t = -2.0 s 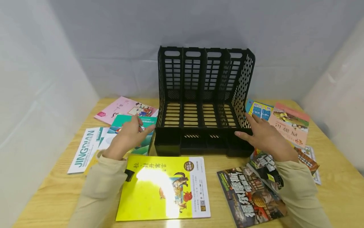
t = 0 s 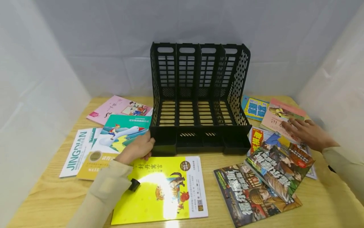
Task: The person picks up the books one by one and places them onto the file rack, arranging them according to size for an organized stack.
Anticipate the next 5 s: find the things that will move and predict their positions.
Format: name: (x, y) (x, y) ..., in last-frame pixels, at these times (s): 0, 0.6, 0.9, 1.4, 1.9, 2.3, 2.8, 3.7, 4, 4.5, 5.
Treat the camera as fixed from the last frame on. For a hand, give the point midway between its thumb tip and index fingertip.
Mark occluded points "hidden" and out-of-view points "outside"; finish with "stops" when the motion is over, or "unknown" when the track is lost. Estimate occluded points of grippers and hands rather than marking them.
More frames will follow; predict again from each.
salmon-pink paperback book: (283, 120) (276, 114) (278, 106) (294, 98) (288, 99) (287, 98) (280, 97) (277, 90) (276, 87) (276, 85) (265, 82)
right hand: (283, 129) (275, 124) (278, 115) (297, 101) (291, 97) (288, 95) (284, 91) (284, 87) (283, 83) (285, 81) (274, 77)

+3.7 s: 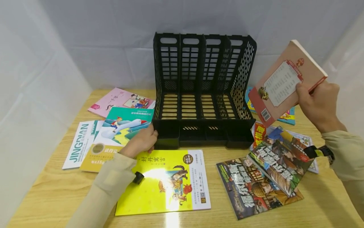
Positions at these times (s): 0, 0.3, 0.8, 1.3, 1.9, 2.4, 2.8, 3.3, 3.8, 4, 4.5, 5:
salmon-pink paperback book: (286, 84) (285, 80) (286, 78) (274, 75) (247, 70) (232, 73) (220, 78) (213, 78) (209, 80) (208, 81) stops
right hand: (290, 81) (291, 77) (293, 74) (282, 70) (251, 66) (234, 68) (219, 74) (208, 80) (203, 83) (202, 81) (201, 79) (201, 86)

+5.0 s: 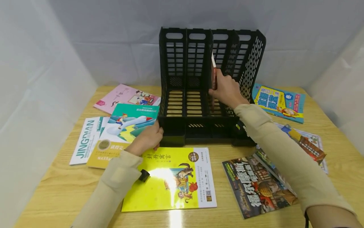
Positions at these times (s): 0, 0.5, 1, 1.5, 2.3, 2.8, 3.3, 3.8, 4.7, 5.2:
blue and yellow paperback book: (278, 103) (278, 103) (281, 101) (280, 100) (278, 101) (277, 101) (290, 79) (293, 65) (281, 53) (245, 62)
right hand: (206, 82) (233, 85) (266, 108) (263, 110) (261, 109) (268, 105) (286, 86) (282, 74) (266, 66) (237, 70)

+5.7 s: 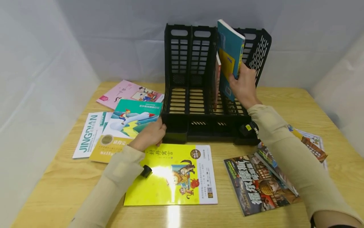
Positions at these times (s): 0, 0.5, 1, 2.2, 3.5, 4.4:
blue and yellow paperback book: (229, 60) (225, 70) (223, 76) (221, 78) stops
right hand: (224, 68) (218, 76) (215, 84) (213, 93) (212, 87) (222, 88)

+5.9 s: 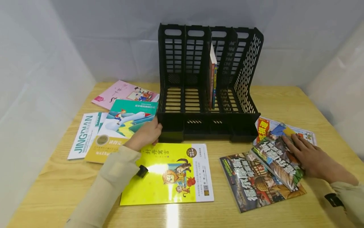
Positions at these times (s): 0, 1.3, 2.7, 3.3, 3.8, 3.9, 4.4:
dark comic book with black back cover: (283, 158) (283, 147) (309, 108) (301, 89) (278, 70) (272, 68) (244, 63)
right hand: (283, 148) (288, 142) (302, 121) (282, 105) (260, 87) (254, 86) (230, 82)

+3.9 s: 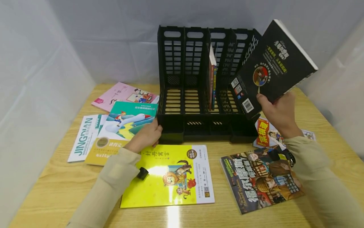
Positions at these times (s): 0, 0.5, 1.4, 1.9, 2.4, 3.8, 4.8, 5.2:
dark comic book with black back cover: (271, 69) (243, 65) (221, 65) (219, 69) (217, 76) (215, 78) (219, 78) (215, 77)
right hand: (253, 87) (230, 83) (213, 83) (211, 86) (210, 83) (209, 87) (207, 93) (206, 93)

